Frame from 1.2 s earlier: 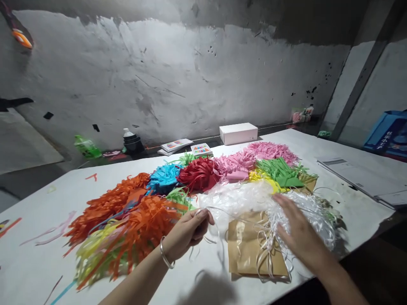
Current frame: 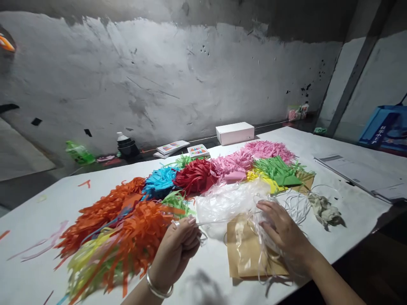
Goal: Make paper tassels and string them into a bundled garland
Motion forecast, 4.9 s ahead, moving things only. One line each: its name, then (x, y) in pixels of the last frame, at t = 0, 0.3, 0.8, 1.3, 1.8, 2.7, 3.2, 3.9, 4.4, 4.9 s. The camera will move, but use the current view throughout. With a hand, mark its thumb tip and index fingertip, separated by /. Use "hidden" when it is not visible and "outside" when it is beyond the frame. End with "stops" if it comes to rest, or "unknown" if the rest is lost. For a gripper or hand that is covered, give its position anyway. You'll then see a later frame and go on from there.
tangled bundle of white ribbon: (272, 227) (260, 231) (255, 235) (254, 236) (252, 237) (262, 234) (251, 236) (252, 239) (264, 239) (281, 236)
single white ribbon strand: (205, 225) (210, 244) hidden hidden hidden hidden hidden hidden hidden (204, 210)
left hand: (197, 219)/(183, 241) (215, 231)/(208, 250) (240, 241)/(235, 245) (250, 230)/(242, 239) (248, 242)/(242, 243) (246, 245)/(231, 244) (247, 233)/(237, 234) (225, 205)/(218, 222) (211, 185)/(199, 200) (197, 198)/(194, 196)
right hand: (263, 221)/(258, 209) (259, 235)/(258, 230) (267, 228)/(265, 226) (262, 239)/(257, 232) (256, 235)/(255, 227) (285, 218)/(280, 211) (275, 224)/(269, 213) (277, 224)/(278, 224) (292, 230)/(281, 220) unknown

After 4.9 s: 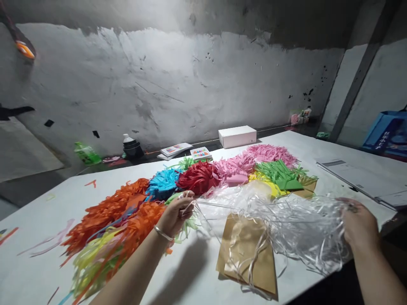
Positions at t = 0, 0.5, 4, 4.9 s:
tangled bundle of white ribbon: (283, 238) (302, 235) (330, 192) (276, 205)
single white ribbon strand: (207, 212) (221, 226) (204, 233) (175, 256)
left hand: (200, 200)/(197, 198) (219, 215)/(222, 217) (216, 239)/(214, 251) (148, 276)/(158, 265)

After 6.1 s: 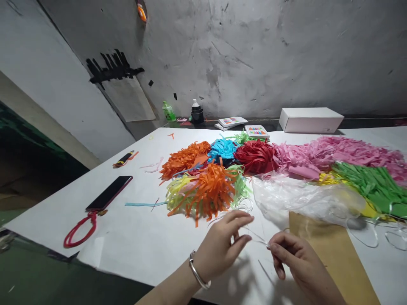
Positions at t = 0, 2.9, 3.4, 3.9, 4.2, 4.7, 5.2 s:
single white ribbon strand: (251, 230) (216, 225) (230, 220) stops
thin metal needle: (155, 205) (199, 227) (222, 230) (241, 245) (243, 253) (243, 257) (236, 245)
left hand: (249, 236)/(255, 221) (194, 225)/(194, 227) (220, 230)/(221, 238) (239, 255)/(235, 265) (235, 264)/(235, 273) (234, 263)/(235, 272) (233, 250)/(232, 259)

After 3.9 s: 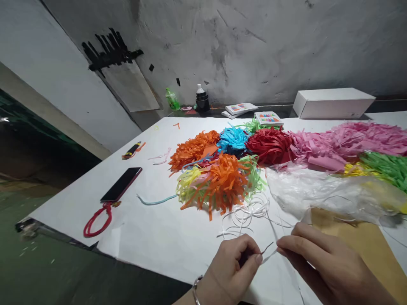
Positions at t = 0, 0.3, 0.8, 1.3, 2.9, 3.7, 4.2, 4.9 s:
single white ribbon strand: (249, 219) (249, 219) (248, 220) (249, 218) (238, 218) (243, 217) (280, 224) (258, 216)
thin metal needle: (267, 247) (270, 256) (271, 261) (266, 250) hidden hidden hidden (287, 253)
light green paper tassel: (252, 176) (252, 176) (252, 176) (252, 176) (252, 176) (245, 183) (253, 211) (231, 237)
left hand: (263, 256)/(258, 266) (259, 265)/(259, 273) (258, 264)/(260, 273) (260, 254)/(257, 261) (300, 241)/(304, 234) (223, 177)/(231, 187) (248, 218)/(248, 221) (270, 252)/(282, 244)
right hand: (288, 249)/(277, 251) (281, 241)/(277, 249) (288, 246)/(286, 254) (271, 242)/(261, 237) (306, 213)/(295, 205) (250, 185)/(247, 183) (309, 225)/(306, 198) (289, 247)/(281, 237)

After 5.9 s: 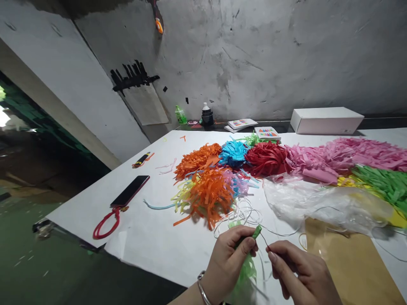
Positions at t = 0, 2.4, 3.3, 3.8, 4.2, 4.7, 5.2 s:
light green paper tassel: (245, 271) (228, 240) stops
yellow paper tassel: (183, 196) (220, 215) (251, 264) (244, 260) (243, 260) stops
left hand: (256, 239)/(260, 236) (216, 227)/(225, 228) (260, 238)/(256, 244) (258, 239)/(252, 253) (258, 241)/(255, 250) (260, 245)/(257, 250) (260, 244)/(256, 252)

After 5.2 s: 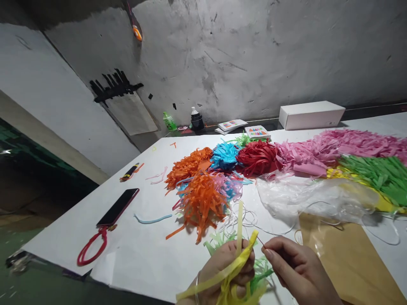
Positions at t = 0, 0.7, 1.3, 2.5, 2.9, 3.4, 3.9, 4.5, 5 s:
single white ribbon strand: (243, 219) (243, 219) (243, 219) (245, 219) (244, 217) (256, 224) (270, 232) (281, 263) hidden
thin metal needle: (260, 241) (256, 240) (255, 238) (257, 239) (273, 218) hidden hidden (284, 225) (265, 236)
yellow paper tassel: (234, 273) (237, 272) (245, 270) (248, 274) (255, 267) (234, 233) stops
light pink paper tassel: (225, 184) (225, 184) (225, 184) (225, 184) (225, 184) (230, 184) (240, 191) (261, 240) (258, 252)
left hand: (254, 250)/(251, 258) (254, 250)/(256, 254) (258, 245)/(256, 256) (257, 250)/(255, 261) (259, 254)/(260, 259) (232, 175)/(232, 171) (238, 210)/(251, 204) (264, 234)/(268, 238) (260, 237)/(265, 241)
right hand: (264, 251)/(263, 265) (258, 247)/(254, 253) (266, 247)/(256, 225) (261, 256)/(260, 248) (279, 222)/(281, 227) unknown

